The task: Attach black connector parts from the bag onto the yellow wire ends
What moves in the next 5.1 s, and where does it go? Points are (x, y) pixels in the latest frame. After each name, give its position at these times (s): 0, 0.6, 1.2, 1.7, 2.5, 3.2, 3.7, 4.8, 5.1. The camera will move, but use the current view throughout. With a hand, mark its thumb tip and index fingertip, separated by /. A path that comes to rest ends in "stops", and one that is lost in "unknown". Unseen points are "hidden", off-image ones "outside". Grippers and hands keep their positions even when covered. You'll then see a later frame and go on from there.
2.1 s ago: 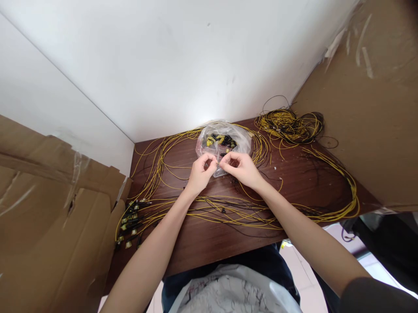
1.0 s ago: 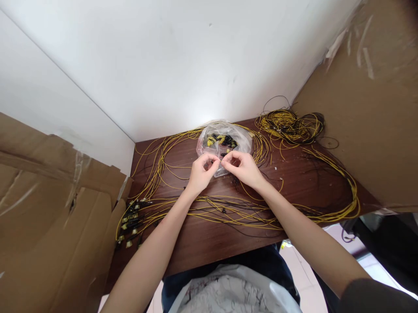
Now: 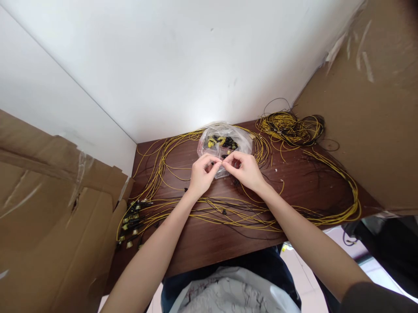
small black connector part: hidden hidden (230, 151) (225, 157) (222, 160) (222, 163) (222, 163) (218, 162) (219, 162)
left hand: (221, 163)/(222, 165) (220, 163)/(221, 165) (217, 161)/(221, 156) (217, 162)/(222, 159) (217, 165)/(223, 160) (220, 169)/(226, 164) (218, 169)/(225, 163) (218, 165)/(223, 160) (219, 165)/(224, 159)
right hand: (224, 163)/(224, 166) (225, 163)/(224, 167) (234, 151)/(232, 154) (227, 160)/(227, 162) (228, 159)/(226, 161) (229, 160)/(227, 162) (227, 160)/(227, 162) (223, 162)/(224, 165) (223, 163)/(223, 164)

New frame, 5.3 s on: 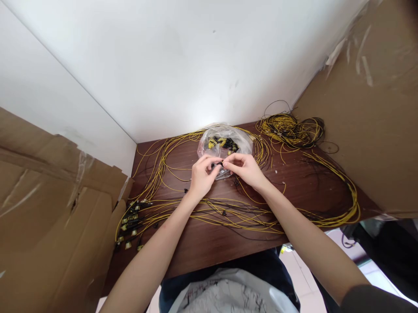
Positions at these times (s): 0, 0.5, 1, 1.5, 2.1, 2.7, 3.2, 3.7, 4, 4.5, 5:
right hand: (223, 164)/(223, 165) (225, 164)/(225, 166) (226, 166)/(225, 168) (227, 166)/(226, 169) (228, 166)/(227, 169) (226, 167)/(227, 170) (223, 165)/(224, 164) (223, 165)/(230, 158) (223, 165)/(231, 159) (222, 165)/(232, 162) (223, 163)/(225, 166)

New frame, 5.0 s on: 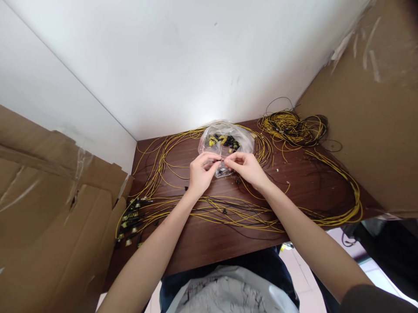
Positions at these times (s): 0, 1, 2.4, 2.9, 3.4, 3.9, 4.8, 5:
left hand: (221, 163)/(222, 160) (223, 163)/(221, 160) (222, 163)/(217, 160) (222, 166)/(219, 170) (220, 163)/(216, 165) (221, 164)/(217, 164) (223, 165)/(225, 162) (223, 166)/(225, 162)

